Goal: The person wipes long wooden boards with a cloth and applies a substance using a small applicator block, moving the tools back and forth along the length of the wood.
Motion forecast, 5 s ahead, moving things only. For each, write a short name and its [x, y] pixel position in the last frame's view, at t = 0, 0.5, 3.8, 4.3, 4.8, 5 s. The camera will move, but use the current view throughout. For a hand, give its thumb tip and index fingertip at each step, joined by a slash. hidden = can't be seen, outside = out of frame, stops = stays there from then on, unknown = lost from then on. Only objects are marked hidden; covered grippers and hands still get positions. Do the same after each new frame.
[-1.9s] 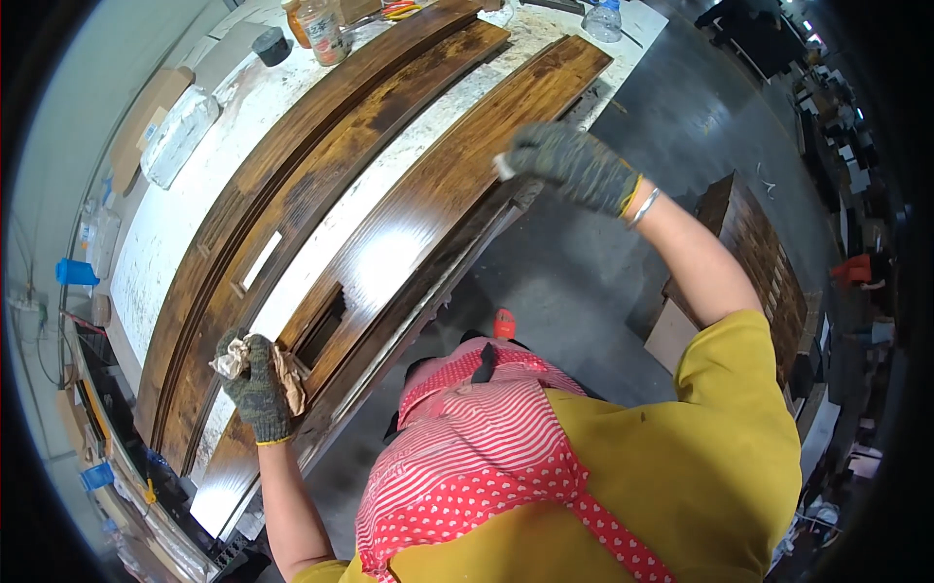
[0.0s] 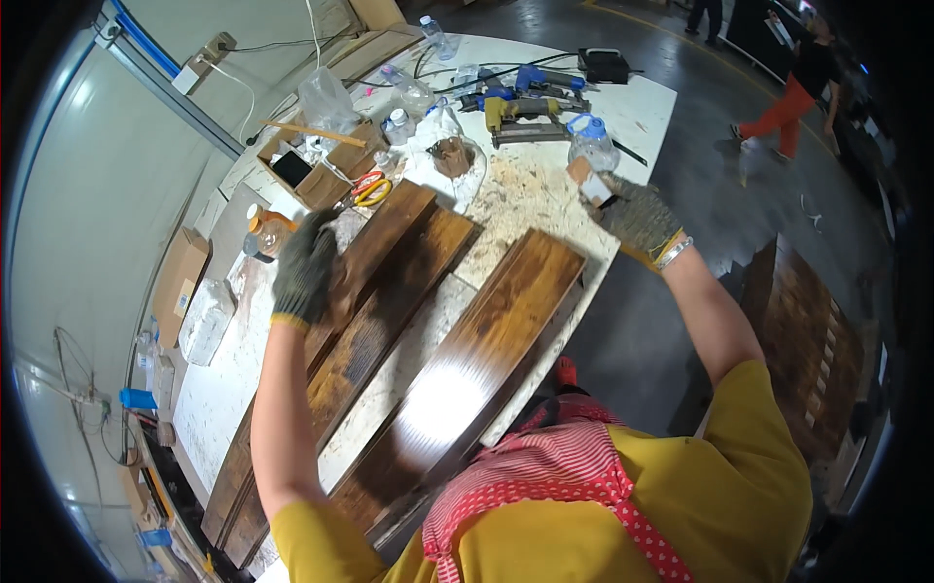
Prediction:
stained crumpled cloth: [337, 277] [404, 187] [427, 207] [430, 202] [355, 274] [275, 408]
small white applicator block: [590, 182] [531, 190] [466, 150] [458, 162] [531, 164] [554, 212]
left hand: [328, 232]/[333, 227] [425, 152]/[401, 160] [421, 165]/[415, 169] [427, 156]/[419, 162] [345, 222]/[338, 209] [243, 361]/[245, 361]
right hand: [605, 176]/[596, 173] [541, 184]/[531, 186] [469, 149]/[459, 147] [470, 167]/[470, 162] [555, 155]/[524, 161] [576, 199]/[534, 207]

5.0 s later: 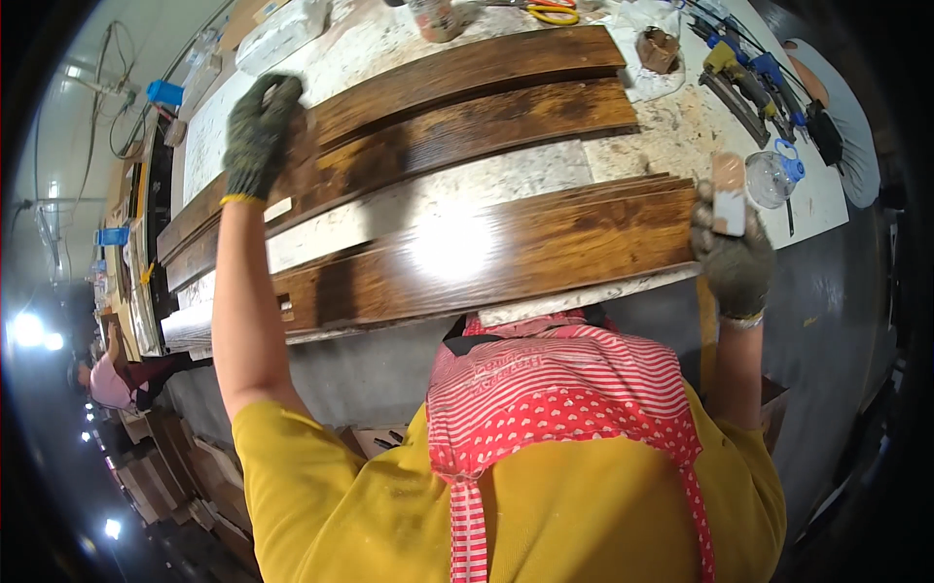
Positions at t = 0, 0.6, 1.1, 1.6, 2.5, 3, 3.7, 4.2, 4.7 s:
stained crumpled cloth: [299, 150] [213, 316] [210, 315] [197, 326] [198, 324] [164, 327] [166, 335] [168, 327] [171, 326]
small white applicator block: [728, 195] [570, 229] [477, 267] [315, 345] [224, 347] [204, 344] [215, 345] [197, 350] [185, 347]
left hand: [295, 83]/[299, 84] [194, 288]/[193, 287] [202, 294]/[200, 285] [197, 303]/[196, 293] [193, 302]/[195, 291] [165, 308]/[167, 299] [171, 317]/[173, 307] [173, 318]/[176, 307] [175, 317]/[179, 314]
right hand: [755, 210]/[716, 171] [580, 257]/[584, 213] [469, 298]/[488, 265] [319, 360]/[318, 343] [233, 362]/[227, 347] [210, 359]/[206, 346] [219, 354]/[215, 344] [199, 356]/[196, 346] [190, 359]/[181, 342]

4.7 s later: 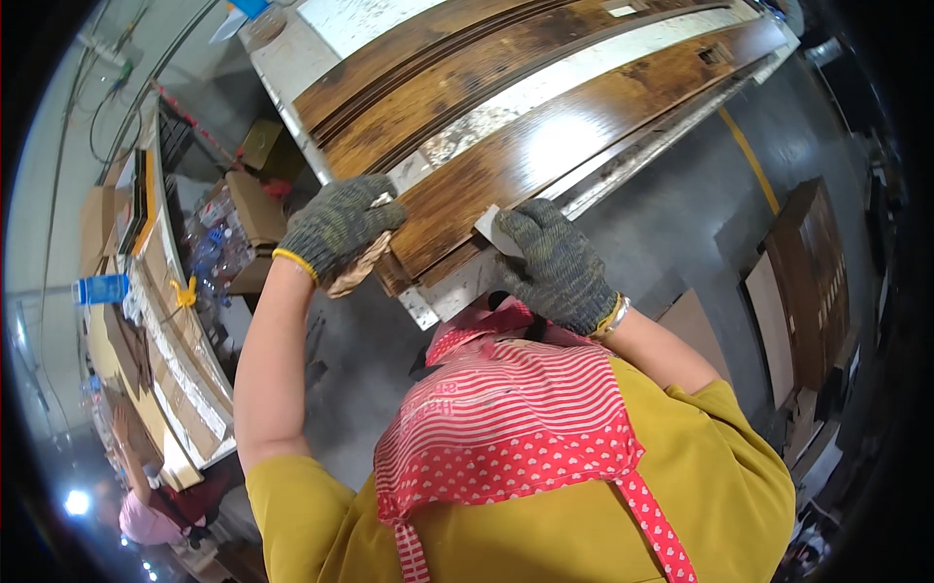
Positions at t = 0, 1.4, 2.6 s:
stained crumpled cloth: [360, 262] [483, 315] [465, 208]
small white applicator block: [496, 230] [368, 180] [457, 148]
left hand: [385, 222]/[394, 214] [483, 321]/[466, 299] [450, 216]/[445, 203]
right hand: [505, 263]/[494, 213] [386, 168]/[366, 170] [467, 172]/[472, 153]

